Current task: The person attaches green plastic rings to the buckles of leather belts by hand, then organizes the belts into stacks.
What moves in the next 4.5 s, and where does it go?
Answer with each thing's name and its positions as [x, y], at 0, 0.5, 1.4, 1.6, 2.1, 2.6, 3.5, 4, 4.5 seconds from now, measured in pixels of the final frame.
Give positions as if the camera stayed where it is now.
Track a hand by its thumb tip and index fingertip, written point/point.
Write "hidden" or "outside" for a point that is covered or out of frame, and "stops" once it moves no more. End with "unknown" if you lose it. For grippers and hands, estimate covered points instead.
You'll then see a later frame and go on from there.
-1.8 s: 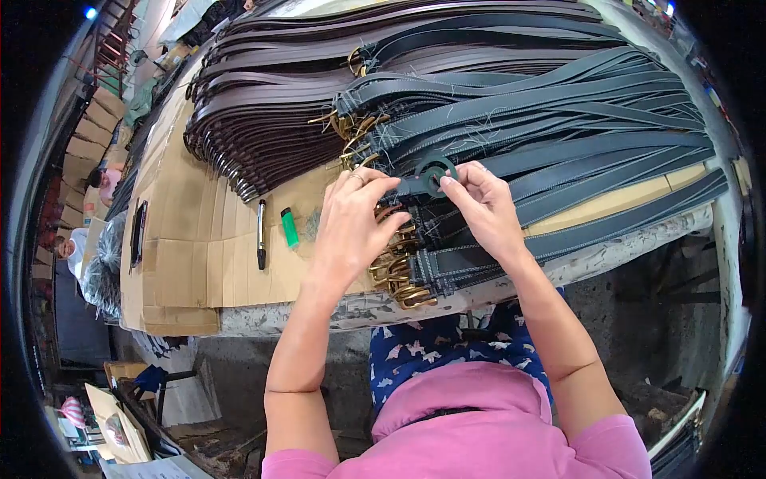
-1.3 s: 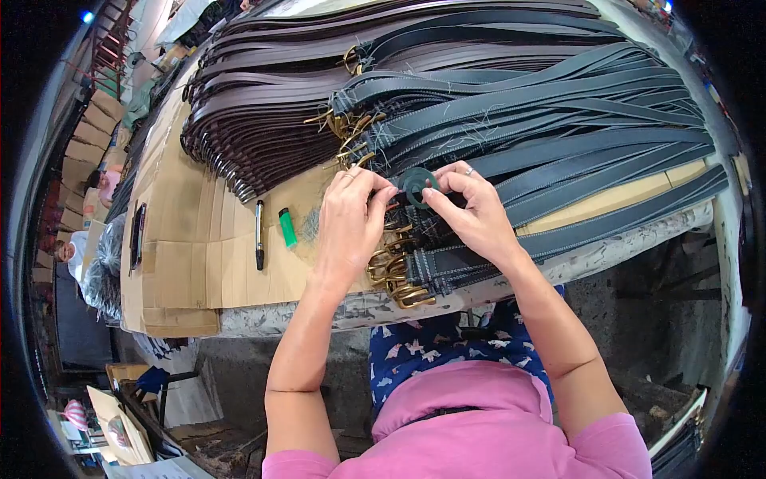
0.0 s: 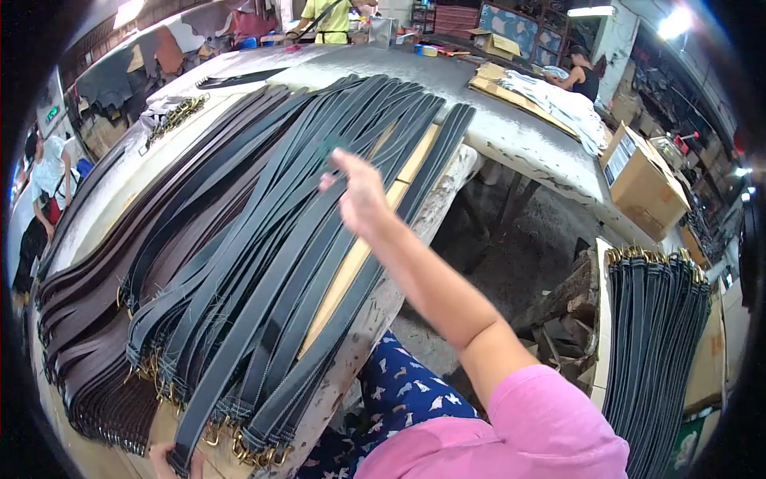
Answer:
green spiral coil: [327, 153] [366, 153] [411, 154] [393, 187] [381, 193] outside outside stops
black stitched leather belt: [273, 281] [326, 312] [353, 310] [352, 308] hidden hidden hidden hidden hidden
bundle of black belts with brass buckles: [353, 305] [353, 305] [353, 305] [357, 311] [345, 322] [368, 262] [353, 296] [345, 312] [366, 281]
left hand: [193, 456]/[167, 436] outside/[184, 476] [278, 434]/[245, 417] [295, 426]/[260, 396] [303, 420]/[278, 389] [302, 394]/[294, 375] [317, 404]/[308, 387] [305, 415]/[294, 397] [298, 419]/[281, 400]
right hand: [336, 151]/[329, 156] [460, 48]/[460, 49] [415, 159]/[413, 159] [398, 193]/[391, 193] [383, 201]/[380, 197] outside outside outside [330, 390]/[321, 402]

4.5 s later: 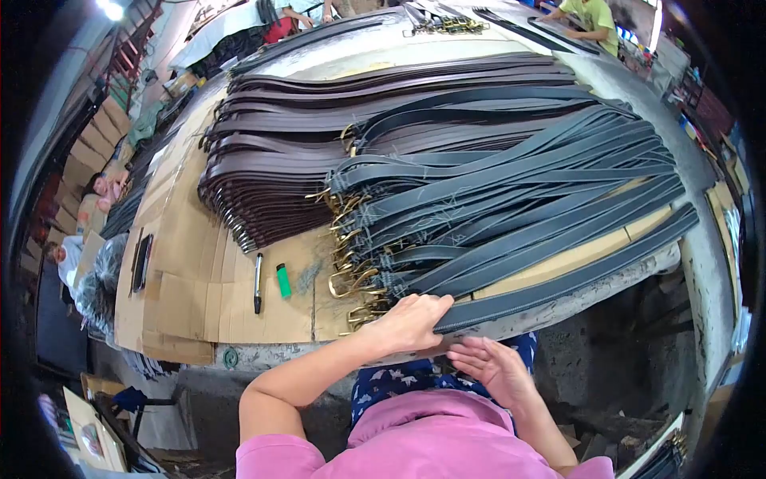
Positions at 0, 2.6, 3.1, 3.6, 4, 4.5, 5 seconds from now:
bundle of black belts with brass buckles: [563, 285] hidden hidden hidden hidden outside outside

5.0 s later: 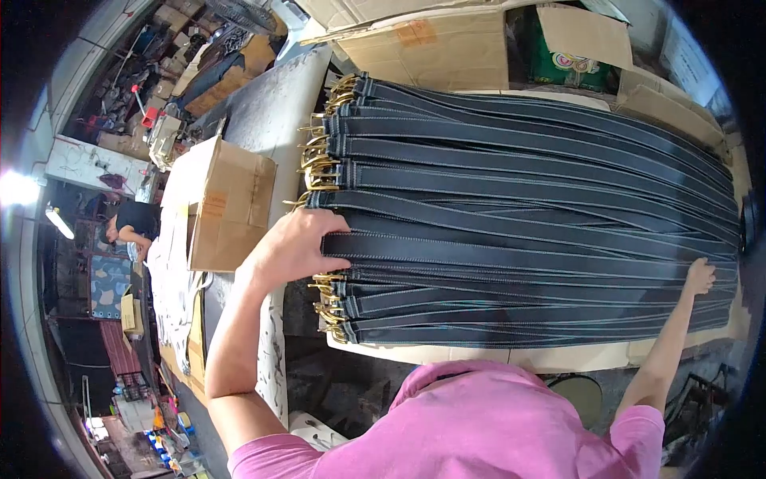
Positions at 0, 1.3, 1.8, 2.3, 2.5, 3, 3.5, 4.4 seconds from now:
left hand: [346, 264]/[344, 230] [329, 247]/[313, 207] [301, 392]/[310, 378] [376, 428]/[388, 427] [398, 440]/[414, 437] outside outside outside
right hand: [702, 254]/[709, 266] [696, 221]/[707, 219] [421, 321]/[414, 313] [400, 429]/[400, 418] [408, 394]/[405, 385] [423, 402]/[418, 398] [374, 451]/[368, 451] outside

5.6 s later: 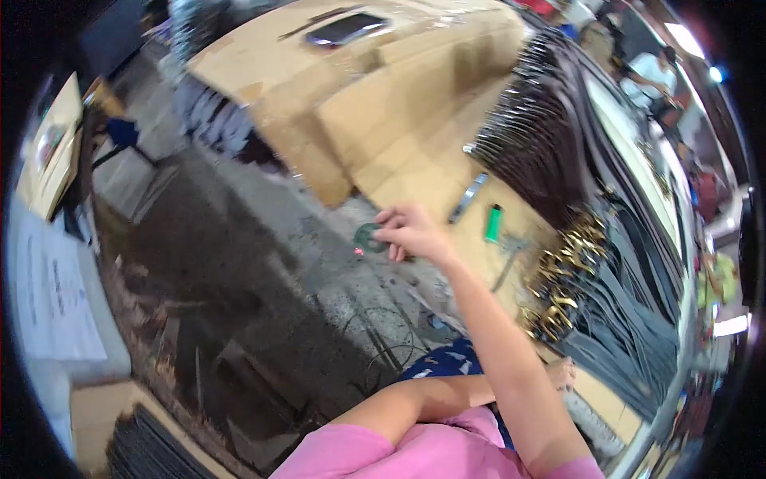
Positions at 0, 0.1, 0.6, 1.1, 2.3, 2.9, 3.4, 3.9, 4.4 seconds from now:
green spiral coil: [371, 238] [370, 235] [522, 307] [593, 391] [572, 354] [576, 359] [574, 368] [573, 372] [587, 370]
small bunch of black belts with loose threads: [587, 359] [587, 359] [587, 359] [588, 359] [580, 360] [590, 364] [605, 369] stops
left hand: [559, 394]/[569, 389] [559, 393]/[569, 390] [558, 395]/[568, 391] [557, 349]/[579, 331] [531, 345]/[548, 323] [534, 351]/[551, 321] [557, 323]/[589, 302] [562, 319]/[585, 306] [533, 352]/[555, 326]
right hand: [374, 229]/[373, 217] [371, 235]/[368, 220] [532, 321]/[525, 312] [593, 396]/[585, 396] [571, 363]/[568, 357] [577, 368]/[570, 365] [575, 376]/[568, 372] [574, 379]/[568, 376] [588, 377]/[583, 369]

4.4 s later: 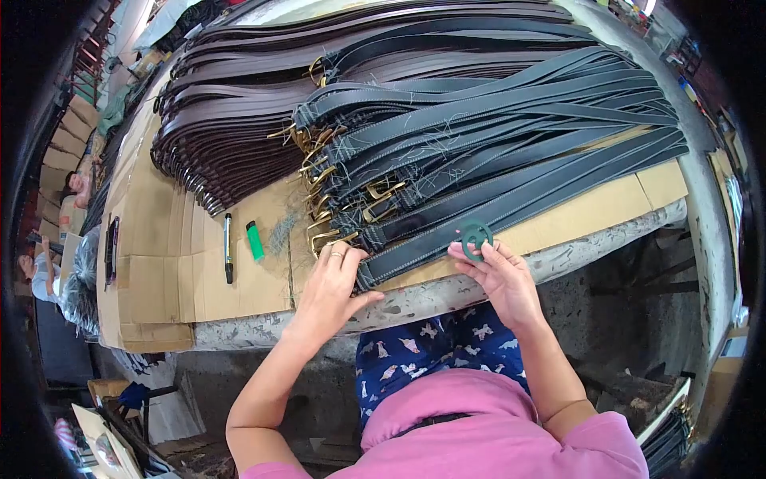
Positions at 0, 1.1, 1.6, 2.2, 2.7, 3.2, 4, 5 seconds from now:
green spiral coil: [476, 241] [560, 191] [524, 184] [386, 200] [381, 206] [387, 202] [372, 235] [380, 231]
small bunch of black belts with loose threads: [517, 204] [533, 179] [509, 187] [518, 185] stops
left hand: [378, 298]/[364, 256] [366, 250]/[360, 212] [370, 236]/[353, 196] [356, 208]/[353, 208] [357, 208]/[353, 208] [313, 215]/[312, 202] [348, 240]/[344, 236] [332, 235]/[329, 228]
right hand: [486, 247]/[469, 245] [567, 203]/[557, 197] [529, 193]/[520, 197] [394, 207]/[403, 208] [389, 213]/[402, 214] [395, 210]/[404, 211] [381, 247]/[390, 244] [389, 241]/[399, 241]

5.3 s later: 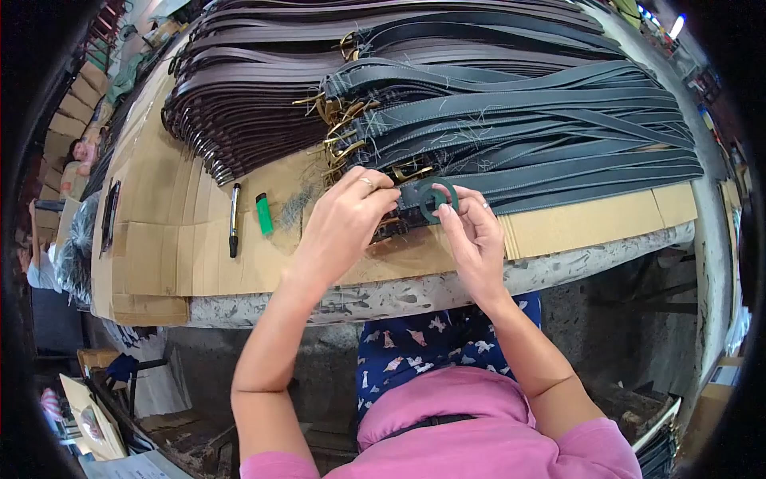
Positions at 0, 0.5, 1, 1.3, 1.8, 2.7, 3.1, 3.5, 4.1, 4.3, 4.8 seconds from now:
green spiral coil: [438, 200] [432, 206] [417, 213] [416, 214] [391, 194] [384, 196] [394, 193] [389, 196] [395, 192] [428, 180] [432, 175]
black belt with brass buckle: [548, 177] [548, 177] [548, 177] [548, 177] [548, 177] [548, 177] [548, 177] [548, 177] [548, 177] [542, 174] [542, 158]
left hand: [385, 207]/[391, 192] [384, 209]/[385, 202] [385, 210]/[383, 205] [385, 209]/[384, 204] [358, 189]/[358, 190] [361, 191]/[356, 194] [352, 195]/[353, 197] [360, 193]/[358, 196] [349, 194]/[342, 186] [364, 223]/[361, 192] [356, 178]/[362, 171]
right hand: [442, 210]/[440, 216] [435, 218]/[440, 223] [424, 226]/[434, 226] [424, 226]/[434, 226] [400, 204]/[412, 206] [389, 206]/[402, 205] [399, 202]/[411, 203] [395, 204]/[408, 204] [401, 199]/[413, 203] [433, 192]/[443, 198] [436, 185]/[443, 193]

